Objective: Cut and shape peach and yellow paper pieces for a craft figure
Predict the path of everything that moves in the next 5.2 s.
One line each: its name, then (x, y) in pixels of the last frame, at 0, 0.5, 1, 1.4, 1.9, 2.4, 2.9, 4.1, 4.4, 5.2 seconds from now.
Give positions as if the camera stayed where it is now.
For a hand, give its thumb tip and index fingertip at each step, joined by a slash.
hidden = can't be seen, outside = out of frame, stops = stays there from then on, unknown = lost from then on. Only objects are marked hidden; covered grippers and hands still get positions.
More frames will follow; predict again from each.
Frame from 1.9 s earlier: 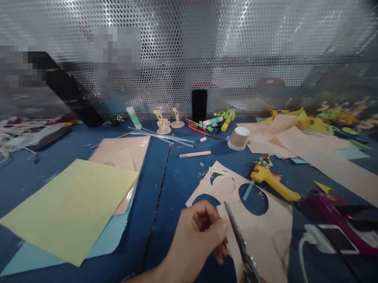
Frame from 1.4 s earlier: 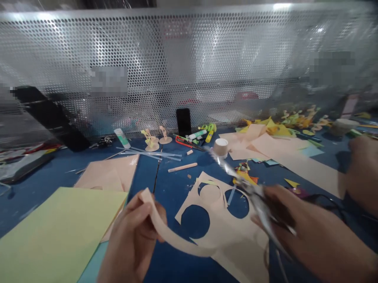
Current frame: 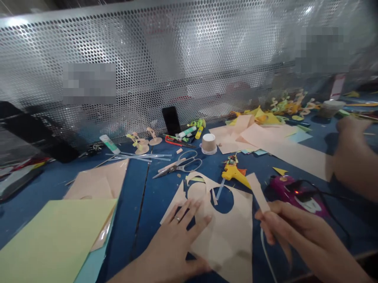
peach paper strip: (267, 212) (235, 199) (231, 196) (231, 190) (206, 192) (195, 189) (197, 193) (208, 195) (205, 194) (207, 196)
peach sheet with circular cutouts: (216, 228) (203, 233) (203, 227) (200, 228) (196, 228) stops
left hand: (209, 271)/(213, 218) (184, 207)/(194, 196) (191, 179)/(196, 184) (180, 210)/(192, 194) (207, 206)/(207, 191) (202, 188)/(205, 183) (195, 184)/(202, 190) (210, 202)/(207, 203) (206, 198)/(204, 198) (203, 196)/(202, 196)
right hand: (264, 212)/(268, 239) (237, 203)/(234, 211) (237, 201)/(235, 208) (238, 195)/(237, 201) (209, 195)/(207, 202) (201, 191)/(207, 196) (211, 199)/(202, 204) (215, 188)/(210, 190) (207, 193)/(208, 203) (206, 199)/(213, 212)

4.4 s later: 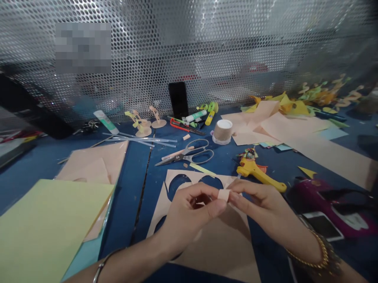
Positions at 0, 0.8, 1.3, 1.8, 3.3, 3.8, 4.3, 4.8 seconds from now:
peach paper strip: (224, 195) (225, 198) (227, 196) (221, 192) (226, 192) (222, 197) (225, 194) (234, 194)
left hand: (226, 202)/(223, 201) (220, 197)/(218, 196) (228, 213)/(234, 196) (221, 197)/(222, 193) (223, 202)/(222, 198) (220, 193)/(218, 190) (226, 206)/(221, 202) (226, 201)/(223, 202)
right hand: (227, 194)/(226, 206) (225, 202)/(232, 218) (230, 190)/(233, 212) (231, 196)/(232, 197) (225, 198)/(231, 194) (228, 198)/(227, 199) (229, 197)/(232, 194) (242, 183)/(246, 183)

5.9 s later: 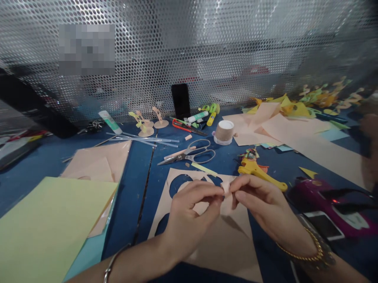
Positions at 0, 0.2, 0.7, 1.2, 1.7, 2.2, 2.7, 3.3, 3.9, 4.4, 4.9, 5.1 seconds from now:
left hand: (221, 199)/(227, 197) (230, 209)/(230, 196) (221, 198)/(228, 208) (221, 197)/(224, 194) (221, 193)/(220, 194) (225, 197)/(225, 196) (222, 196)/(228, 191) (221, 195)/(223, 191) (221, 196)/(224, 193) (222, 196)/(223, 194) (226, 202)/(222, 194) (223, 196)/(218, 193)
right hand: (234, 194)/(231, 191) (230, 196)/(232, 190) (225, 201)/(227, 195) (227, 201)/(229, 199) (228, 200)/(231, 201) (233, 195)/(229, 195) (228, 197)/(225, 197) (229, 193)/(224, 191) (230, 194)/(230, 198) (228, 196)/(225, 196) stops

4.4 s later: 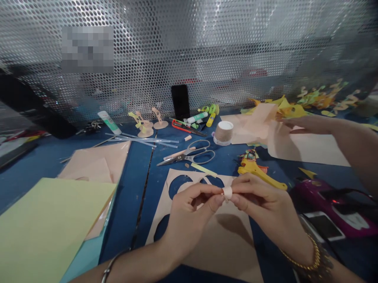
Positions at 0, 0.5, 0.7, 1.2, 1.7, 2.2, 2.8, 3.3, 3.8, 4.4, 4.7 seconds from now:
left hand: (222, 197)/(223, 194) (226, 203)/(222, 194) (224, 196)/(219, 194) (223, 191)/(224, 193) (225, 197)/(224, 189) (222, 193)/(219, 194) (222, 191)/(222, 181) (222, 190)/(221, 192) (222, 190)/(225, 189) (223, 190)/(225, 195) (222, 192)/(225, 188)
right hand: (229, 196)/(225, 196) (228, 195)/(227, 196) (228, 195)/(225, 195) (228, 197)/(228, 194) (229, 194)/(228, 194) (228, 192)/(228, 196) (229, 186)/(228, 193) (228, 189)/(227, 196) (226, 189)/(226, 197) (227, 185)/(229, 197) (226, 189)/(226, 199)

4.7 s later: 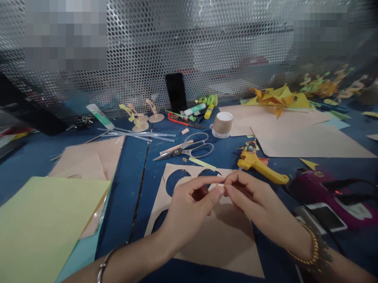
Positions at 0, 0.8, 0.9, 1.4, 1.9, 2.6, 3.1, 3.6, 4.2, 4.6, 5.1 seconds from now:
left hand: (221, 187)/(224, 183) (224, 189)/(220, 194) (224, 188)/(220, 193) (220, 186)/(222, 196) (218, 185)/(223, 188) (223, 188)/(225, 187) (221, 185)/(223, 196) (220, 186)/(226, 195) (220, 186)/(218, 202) (218, 186)/(222, 195) (220, 185)/(219, 193)

